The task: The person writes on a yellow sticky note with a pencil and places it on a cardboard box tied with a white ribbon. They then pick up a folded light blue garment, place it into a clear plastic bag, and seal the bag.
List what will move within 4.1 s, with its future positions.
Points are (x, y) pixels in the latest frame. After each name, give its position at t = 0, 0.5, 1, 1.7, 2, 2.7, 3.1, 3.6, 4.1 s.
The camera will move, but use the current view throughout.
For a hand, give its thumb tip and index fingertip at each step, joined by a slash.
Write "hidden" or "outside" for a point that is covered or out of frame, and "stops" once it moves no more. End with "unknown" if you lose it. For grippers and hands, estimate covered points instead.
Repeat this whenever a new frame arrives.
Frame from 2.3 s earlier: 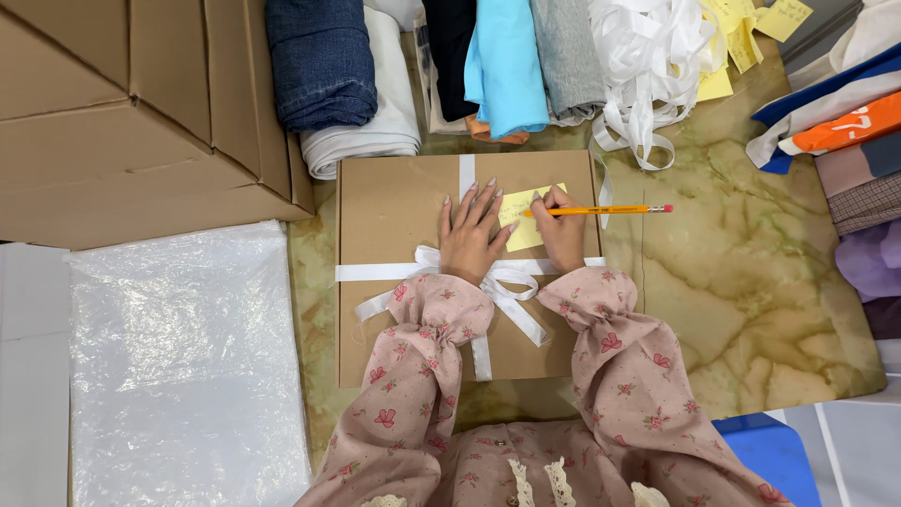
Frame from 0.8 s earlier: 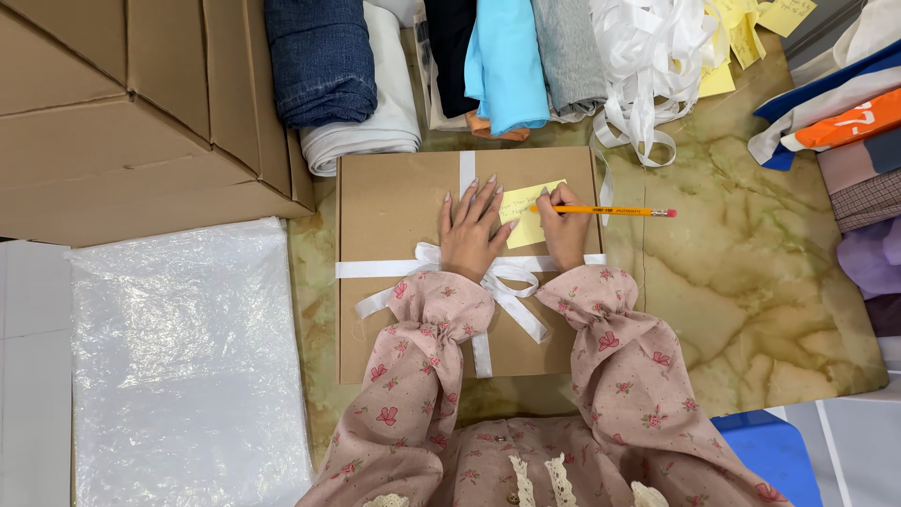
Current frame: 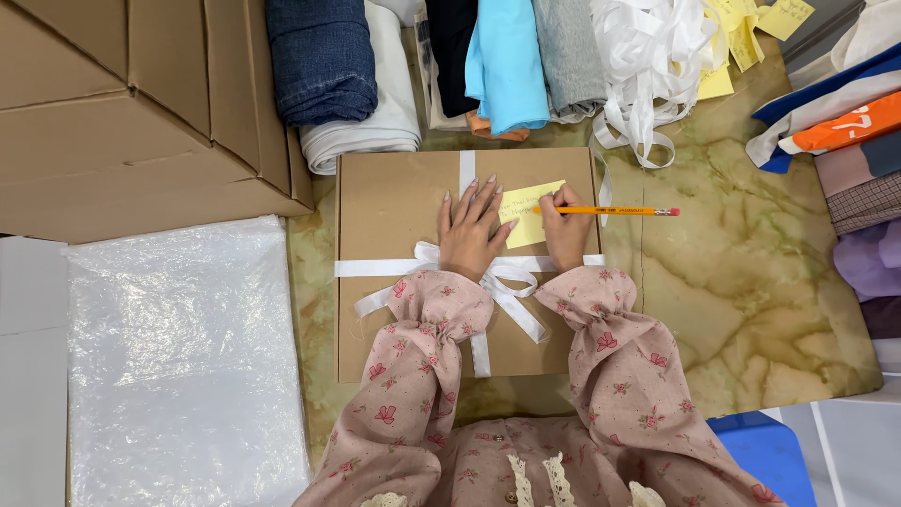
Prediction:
yellow pencil with pink eraser: (604, 210) (605, 213) (615, 209) (620, 208) (616, 211) (623, 210) stops
right hand: (546, 197)/(553, 212) (549, 198)/(555, 212) (554, 191)/(559, 209) (558, 194)/(565, 210) (557, 194)/(563, 211) (563, 194)/(569, 210) stops

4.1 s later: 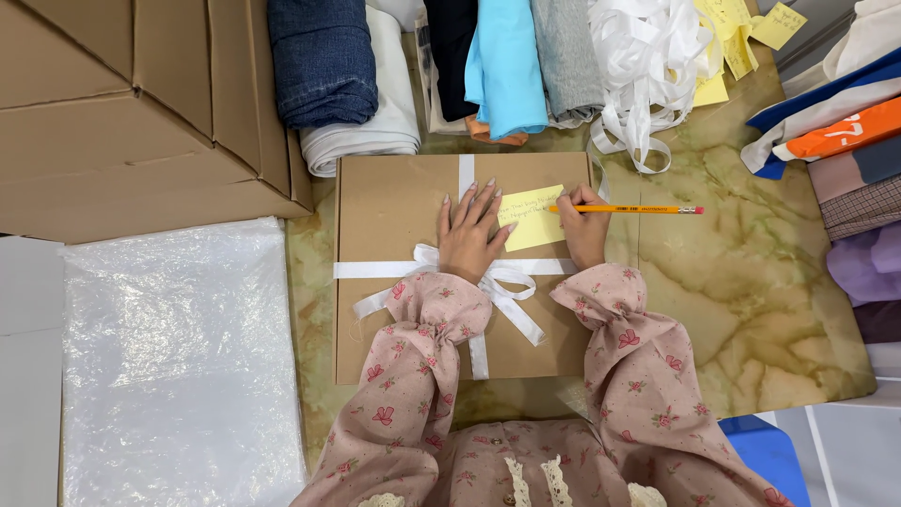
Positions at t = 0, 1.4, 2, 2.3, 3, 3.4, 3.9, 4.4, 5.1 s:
yellow pencil with pink eraser: (625, 208) (631, 209) (630, 212) (633, 211) (634, 213) (636, 213) (637, 215) (631, 234) (623, 199)
left hand: (512, 227)/(502, 193) (511, 228)/(501, 194) (512, 227)/(502, 194) (512, 227)/(503, 194) (511, 227)/(497, 192) (512, 227)/(498, 192) (512, 227)/(498, 193) (511, 229)/(499, 195) (484, 223)/(480, 193)
right hand: (562, 197)/(569, 211) (569, 194)/(575, 209) (570, 195)/(577, 210) (575, 194)/(581, 209) (576, 195)/(580, 210) (581, 192)/(583, 209) (582, 194)/(584, 209) (597, 180)/(599, 184) (652, 200)/(658, 189)

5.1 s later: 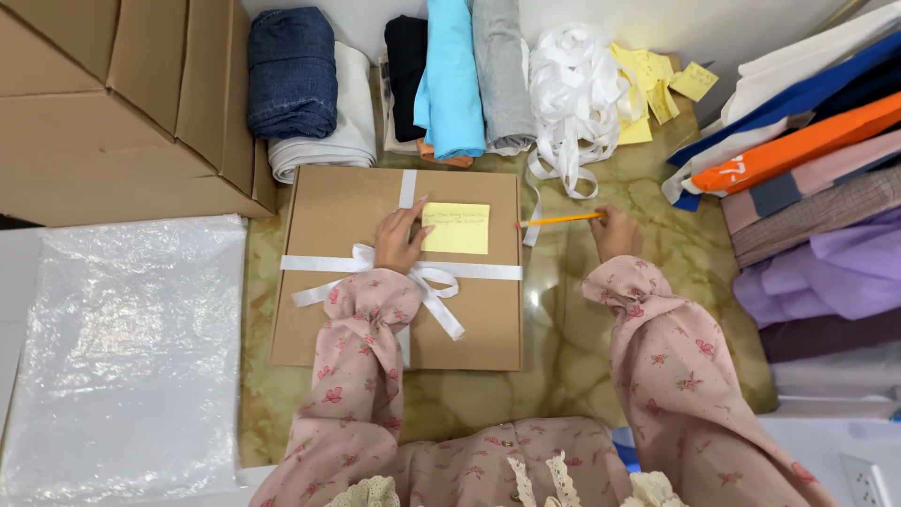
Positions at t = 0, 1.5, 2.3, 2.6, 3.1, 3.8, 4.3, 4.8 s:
yellow sticky note with handwriting: (456, 228) (458, 217) (457, 219) (463, 230) (480, 233) (452, 254) (416, 260) (426, 256)
left hand: (430, 227)/(425, 199) (421, 215)/(415, 195) (411, 251)/(397, 254) (383, 243)/(379, 246) (399, 232)/(402, 245) (420, 264)/(401, 248) (396, 252)/(382, 240) (424, 263)/(426, 244)
right hand: (590, 220)/(595, 211) (481, 211)/(490, 197) (486, 229)/(496, 226) (493, 232)/(497, 227) (510, 225)/(517, 222) (472, 256)/(483, 243) (446, 257)/(456, 244) (451, 256)/(459, 245)

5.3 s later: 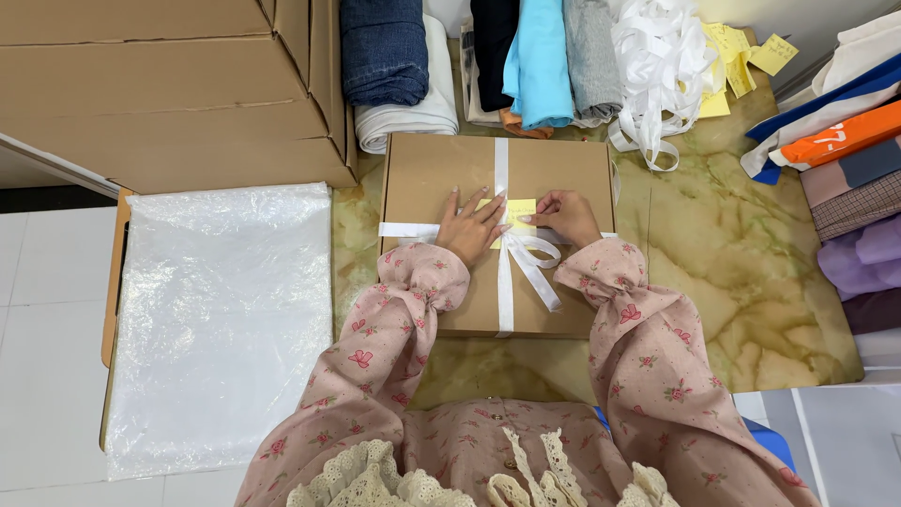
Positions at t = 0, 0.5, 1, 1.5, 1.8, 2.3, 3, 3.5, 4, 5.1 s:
yellow sticky note with handwriting: (507, 221) (508, 221) (501, 224) (501, 224) (502, 229) (509, 242) (504, 249) (511, 262) (604, 255) (836, 260)
cardboard box tied with white ribbon: (501, 235) (501, 235) (501, 235) (500, 246) (501, 249) (508, 258) (505, 270) (511, 279) (594, 269) (785, 270)
left hand: (508, 225)/(506, 206) (506, 223)/(510, 205) (409, 207)/(400, 188) (421, 252)/(387, 256) (412, 259)/(404, 253) (404, 287)/(405, 276) (403, 301)/(403, 290) (408, 307)/(409, 300) (480, 270)/(473, 257) (703, 239)/(645, 221)
right hand: (529, 222)/(536, 212) (546, 202)/(552, 200) (592, 213)/(599, 208) (591, 262)/(597, 268) (593, 268)/(588, 264) (613, 292)/(602, 284) (616, 281)/(599, 276) (619, 292)/(598, 290) (699, 323)/(672, 322) (829, 356)/(790, 354)

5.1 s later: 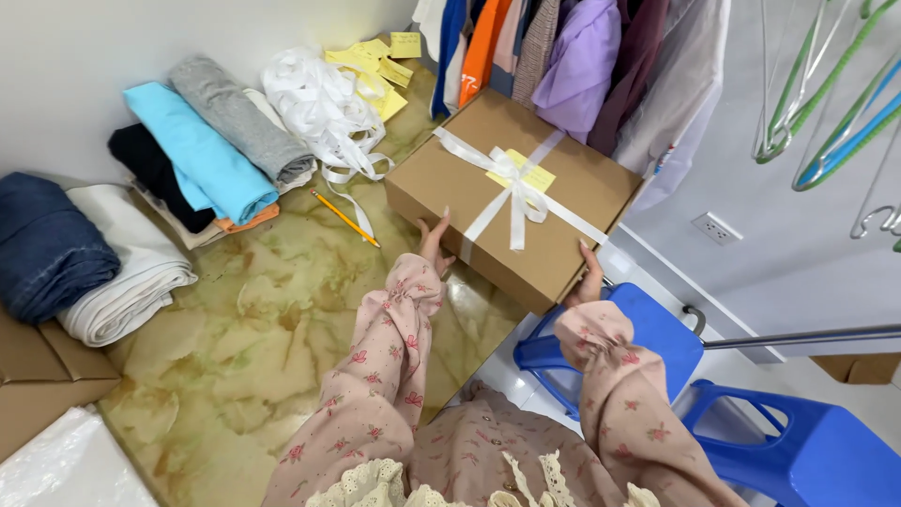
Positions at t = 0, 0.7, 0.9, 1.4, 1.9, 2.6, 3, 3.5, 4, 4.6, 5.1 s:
yellow sticky note with handwriting: (520, 175) (517, 164) (541, 179) stops
cardboard box tied with white ribbon: (514, 194) (510, 182) (514, 183) (512, 183) (539, 190) stops
left hand: (452, 210)/(419, 219) (464, 209)/(427, 210) (470, 215)/(432, 216) (468, 216)/(435, 220) (423, 223)/(412, 228) (281, 395)/(283, 380) (219, 432)/(225, 414) (150, 457)/(159, 439) (166, 450)/(177, 434) outside outside
right hand: (579, 233)/(572, 242) (572, 239)/(567, 251) (577, 242)/(575, 251) (505, 247)/(520, 219) (516, 236)/(524, 215) (404, 264)/(396, 258) (372, 268)/(366, 262) (345, 284)/(342, 278) (314, 330)/(313, 323) (252, 398)/(249, 390) (246, 443)/(250, 430)

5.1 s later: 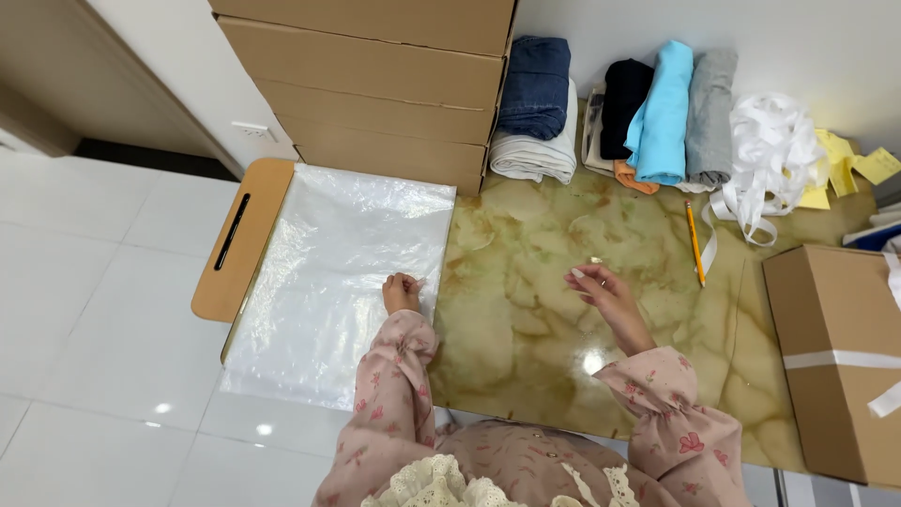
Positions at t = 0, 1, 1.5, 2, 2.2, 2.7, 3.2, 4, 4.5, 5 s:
clear plastic zip bag: (342, 284) (469, 282) (524, 269) (501, 282) (476, 282) (524, 288) (527, 295) (538, 298) (547, 309) (531, 299)
left hand: (422, 277)/(412, 278) (493, 298)/(472, 293) (505, 311)/(517, 297) (585, 268)/(559, 278) (560, 276)/(551, 283) (566, 221)/(556, 184) (552, 215)/(554, 218) (479, 200)/(479, 202) (442, 196)/(448, 205) (566, 238)/(538, 239)
right hand: (575, 272)/(572, 268) (538, 277)/(541, 273) (624, 323)/(625, 316) (571, 317)/(571, 315) (596, 266)/(593, 262) (579, 246)/(571, 238) (563, 228)/(558, 224) (568, 260)/(577, 268) (665, 285)/(673, 291) (638, 286)/(642, 288)

